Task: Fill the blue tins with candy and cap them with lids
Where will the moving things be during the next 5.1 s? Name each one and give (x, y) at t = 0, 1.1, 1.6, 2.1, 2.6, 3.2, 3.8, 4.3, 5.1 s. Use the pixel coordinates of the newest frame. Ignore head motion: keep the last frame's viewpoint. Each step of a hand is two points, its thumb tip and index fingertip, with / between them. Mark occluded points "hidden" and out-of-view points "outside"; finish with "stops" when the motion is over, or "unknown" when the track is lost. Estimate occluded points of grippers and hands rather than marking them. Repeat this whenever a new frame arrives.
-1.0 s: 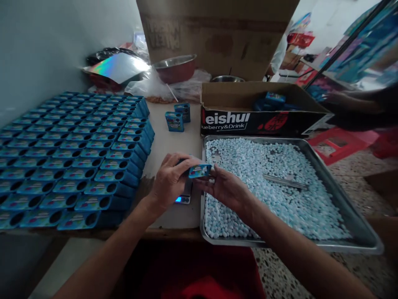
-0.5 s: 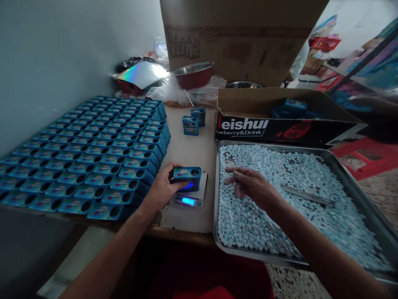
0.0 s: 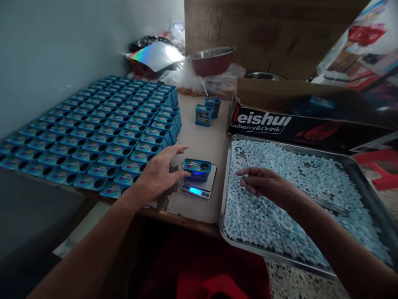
blue candy tin: (197, 170) (197, 170) (202, 169) (179, 96) (176, 111) stops
blue candy tin: (203, 115) (203, 115) (203, 115) (201, 113) (203, 115) (201, 166) (201, 166) (201, 166) (248, 154)
left hand: (190, 172)/(189, 148) (188, 173)/(197, 154) (198, 167)/(206, 161) (179, 94)/(183, 85) (178, 107)/(179, 99) (173, 173)/(182, 162) (179, 173)/(184, 154) (191, 170)/(190, 142) (245, 167)/(258, 167)
right hand: (243, 177)/(238, 175) (227, 167)/(221, 164) (227, 158)/(222, 152) (207, 111)/(204, 107) (207, 115)/(208, 117) (236, 166)/(236, 159) (252, 176)/(259, 180) (241, 170)/(241, 171) (259, 160)/(250, 165)

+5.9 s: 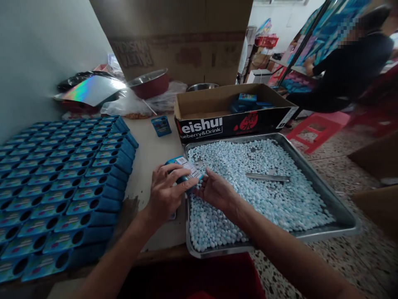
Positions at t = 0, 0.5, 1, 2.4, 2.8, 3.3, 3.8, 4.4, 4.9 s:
blue candy tin: (187, 171) (185, 173) (155, 193) (158, 193) (158, 193) (158, 193) (158, 193) (132, 137) (123, 129)
left hand: (184, 183)/(196, 181) (181, 175)/(181, 167) (156, 199)/(146, 184) (123, 209)/(110, 191) (134, 210)/(121, 190) (135, 207)/(129, 191) (128, 216)/(120, 193) (132, 140)/(131, 128) (126, 130)/(132, 125)
right hand: (206, 169)/(197, 171) (200, 173)/(197, 173) (197, 179)/(196, 173) (148, 185)/(155, 183) (145, 186)/(151, 187) (202, 172)/(200, 169) (206, 184)/(208, 184) (161, 137)/(157, 131) (162, 125)/(163, 123)

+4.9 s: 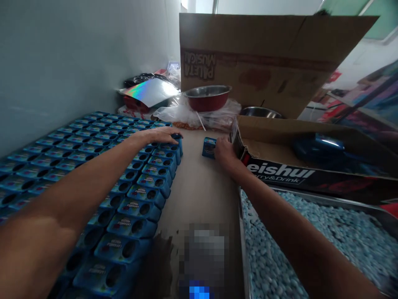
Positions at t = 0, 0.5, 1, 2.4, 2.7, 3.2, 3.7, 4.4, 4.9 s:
blue candy tin: (210, 148) (206, 230) (210, 262) stops
left hand: (178, 144)/(184, 138) (165, 192)/(175, 172) outside outside/(182, 268) outside/(180, 261) outside/(181, 260) outside/(184, 263) outside/(178, 271) (192, 294)/(178, 243)
right hand: (218, 149)/(218, 145) (216, 228)/(218, 225) (270, 279)/(265, 260) (272, 293)/(269, 278) outside/(232, 282) (223, 292)/(215, 260) (234, 269)/(220, 272) (231, 269)/(223, 262) (287, 267)/(279, 253)

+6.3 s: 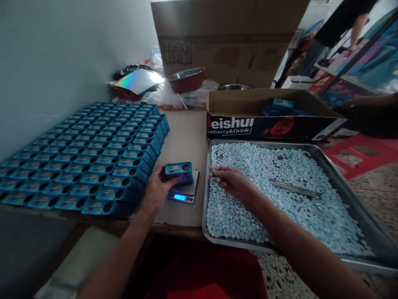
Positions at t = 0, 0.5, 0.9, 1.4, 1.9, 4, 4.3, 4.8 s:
blue candy tin: (282, 105) (282, 105) (282, 105) (282, 105) (282, 105) (282, 105) (282, 105) (286, 96)
narrow metal scoop: (295, 189) hidden hidden hidden hidden (288, 187) (288, 189) (324, 186)
left hand: (182, 176)/(174, 165) (158, 195)/(150, 174) (154, 193)/(150, 176) (154, 183)/(150, 168) (156, 182)/(149, 164) (213, 85)/(211, 83) (269, 85)/(269, 81) (286, 99)/(284, 92)
right hand: (213, 174)/(211, 169) (174, 171)/(178, 170) (172, 160)/(178, 162) (225, 172)/(222, 166) (195, 163)/(193, 161) (307, 189)/(302, 192) (310, 191)/(303, 193) (336, 192)/(331, 193)

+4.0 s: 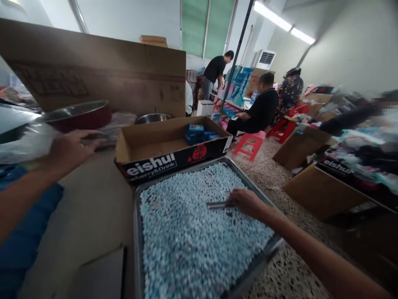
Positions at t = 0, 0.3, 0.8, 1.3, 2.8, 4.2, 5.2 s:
blue candy tin: (196, 129) (196, 129) (197, 124) (169, 201) hidden (178, 196) (153, 212)
narrow metal scoop: (224, 204) (225, 201) (243, 184) (228, 181) (185, 182) (209, 188) (197, 198)
left hand: (114, 132)/(111, 128) (178, 120)/(178, 117) (198, 127)/(195, 121) (174, 200)/(165, 195) unknown
right hand: (235, 200)/(233, 204) (237, 201)/(234, 205) (249, 193)/(248, 195) (237, 190)/(233, 193) (195, 185)/(196, 187) (220, 188)/(216, 194) (206, 197)/(204, 202)

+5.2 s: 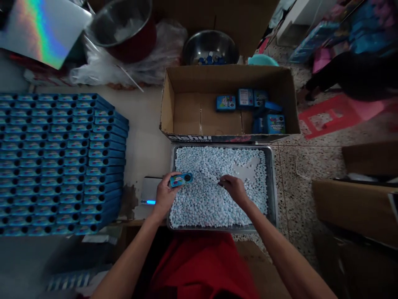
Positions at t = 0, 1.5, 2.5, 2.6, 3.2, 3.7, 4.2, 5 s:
blue candy tin: (181, 179) (185, 184) (179, 187) (171, 188) (143, 191) (148, 189) (152, 187) (152, 187)
blue candy tin: (226, 103) (226, 103) (226, 103) (226, 103) (226, 103) (228, 103) (193, 141) (199, 173)
narrow metal scoop: (215, 180) (216, 182) (233, 183) (234, 184) (256, 199) (245, 197) (229, 195) (208, 181)
left hand: (185, 186)/(180, 175) (184, 191)/(182, 182) (175, 197)/(174, 185) (170, 196)/(167, 185) (140, 198)/(138, 183) (242, 98)/(239, 91) (198, 148)/(211, 117) (199, 184)/(200, 165)
right hand: (222, 181)/(218, 182) (227, 180)/(224, 181) (242, 187)/(240, 186) (241, 189)/(240, 188) (266, 203)/(261, 203) (221, 194)/(216, 192) (244, 197)/(240, 196) (218, 182)/(214, 184)

